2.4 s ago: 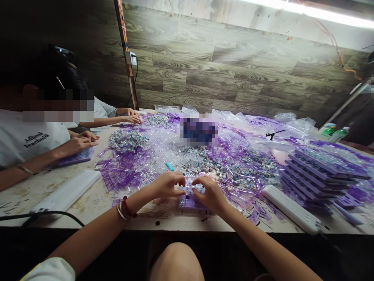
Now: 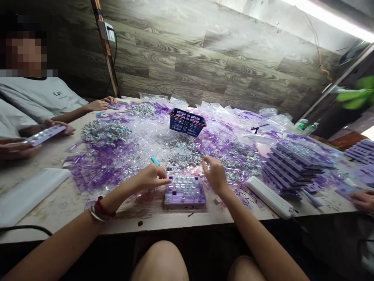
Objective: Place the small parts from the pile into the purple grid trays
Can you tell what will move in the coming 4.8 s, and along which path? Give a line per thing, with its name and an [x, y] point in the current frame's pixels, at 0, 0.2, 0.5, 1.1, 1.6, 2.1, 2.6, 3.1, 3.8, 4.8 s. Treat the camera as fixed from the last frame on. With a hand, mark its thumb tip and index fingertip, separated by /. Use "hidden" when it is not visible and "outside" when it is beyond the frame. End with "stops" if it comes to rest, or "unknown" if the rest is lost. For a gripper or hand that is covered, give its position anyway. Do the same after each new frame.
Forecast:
left hand: [171, 180]/[165, 185] [169, 165]/[170, 166] [165, 159]/[170, 157] [162, 175]/[165, 174] [175, 186]/[183, 189] [170, 184]/[175, 185] [170, 188]/[172, 181] [172, 190]/[170, 182] [174, 183]/[184, 185] [175, 193]/[180, 197]
right hand: [202, 165]/[199, 165] [214, 163]/[213, 161] [215, 162]/[213, 160] [200, 193]/[199, 187] [198, 189]/[193, 188] stops

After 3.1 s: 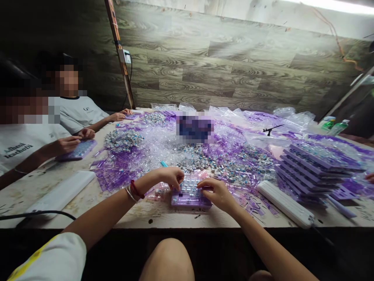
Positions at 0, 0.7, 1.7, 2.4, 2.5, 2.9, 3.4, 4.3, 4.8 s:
left hand: [179, 191]/[177, 184] [181, 184]/[191, 186] [182, 193]/[186, 198] [179, 194]/[183, 197] stops

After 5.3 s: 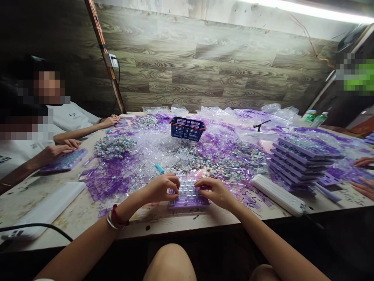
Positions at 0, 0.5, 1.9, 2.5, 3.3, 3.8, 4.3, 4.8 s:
left hand: [179, 195]/[177, 198] [180, 194]/[181, 189] [176, 197]/[174, 197] [174, 197]/[173, 199] [171, 197]/[172, 201] [169, 172]/[172, 174] [168, 171]/[172, 171] [170, 174]/[173, 174]
right hand: [202, 191]/[194, 189] [199, 190]/[194, 187] [184, 196]/[179, 199] [185, 196]/[178, 200] [186, 197]/[182, 207] [213, 163]/[208, 159] [207, 159]/[206, 154] [196, 196]/[187, 194]

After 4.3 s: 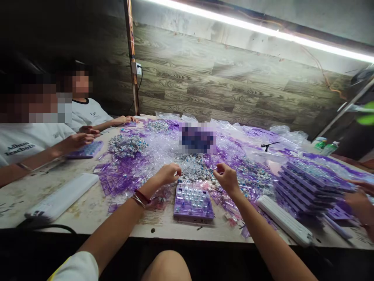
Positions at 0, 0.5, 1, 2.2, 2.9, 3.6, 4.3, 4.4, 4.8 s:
purple grid tray: [193, 202] [194, 203] [203, 213] [205, 215] stops
small clear switch part: hidden hidden hidden [192, 196] [192, 196] [192, 196] [192, 197] [192, 197] [198, 190]
left hand: [175, 176]/[180, 177] [177, 179]/[179, 180] [178, 179]/[178, 179] [190, 194]/[193, 197] [191, 197]/[193, 197] [191, 198]/[194, 197] [190, 197]/[191, 198] [190, 197]/[191, 198] [196, 191]/[194, 188]
right hand: [215, 171]/[215, 166] [203, 205]/[195, 202] [211, 219]/[201, 215] [213, 219]/[205, 216] [213, 218]/[205, 215] [213, 218]/[205, 214] [213, 218]/[206, 215] [212, 214]/[205, 210] [200, 194]/[192, 190]

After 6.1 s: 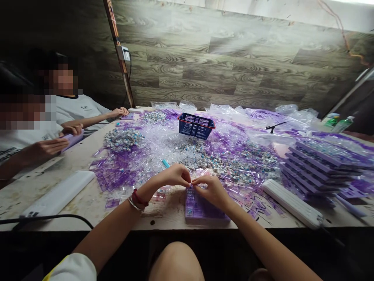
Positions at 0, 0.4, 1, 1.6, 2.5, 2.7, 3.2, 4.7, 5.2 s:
left hand: [190, 187]/[190, 185] [190, 187]/[189, 187] [189, 188]/[189, 187] [188, 186]/[186, 187] [193, 173]/[186, 180] [191, 172]/[185, 178] [193, 173]/[185, 180] [189, 173]/[193, 171] [194, 176]/[195, 177]
right hand: [195, 186]/[190, 186] [194, 186]/[189, 187] [194, 186]/[188, 187] [194, 186]/[190, 183] [217, 156]/[220, 149] [220, 159]/[223, 155] [217, 156]/[216, 154] [219, 184]/[212, 178] [222, 208]/[208, 200]

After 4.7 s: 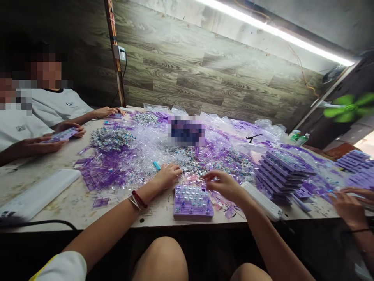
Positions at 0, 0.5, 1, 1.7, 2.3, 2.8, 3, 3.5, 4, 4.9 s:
purple grid tray: [193, 202] [186, 203] [174, 204] stops
small clear and blue switch part: hidden [185, 178] [191, 184] [190, 185] [189, 186] [192, 183] [190, 185] [192, 190] stops
left hand: [178, 176]/[182, 174] [183, 178]/[184, 179] [191, 188]/[189, 181] [181, 184]/[189, 182] [180, 185]/[189, 184] [190, 186]/[191, 185] [191, 188]/[190, 186] [191, 190]/[190, 189] [192, 191]/[191, 190] [191, 191]/[191, 193]
right hand: [205, 184]/[200, 180] [207, 206]/[195, 199] [196, 184]/[192, 182] [192, 189]/[189, 192] [191, 190]/[188, 194] [195, 186]/[189, 182] [193, 186]/[190, 183] [196, 192]/[192, 191] [195, 192]/[191, 192] [195, 193]/[191, 196]

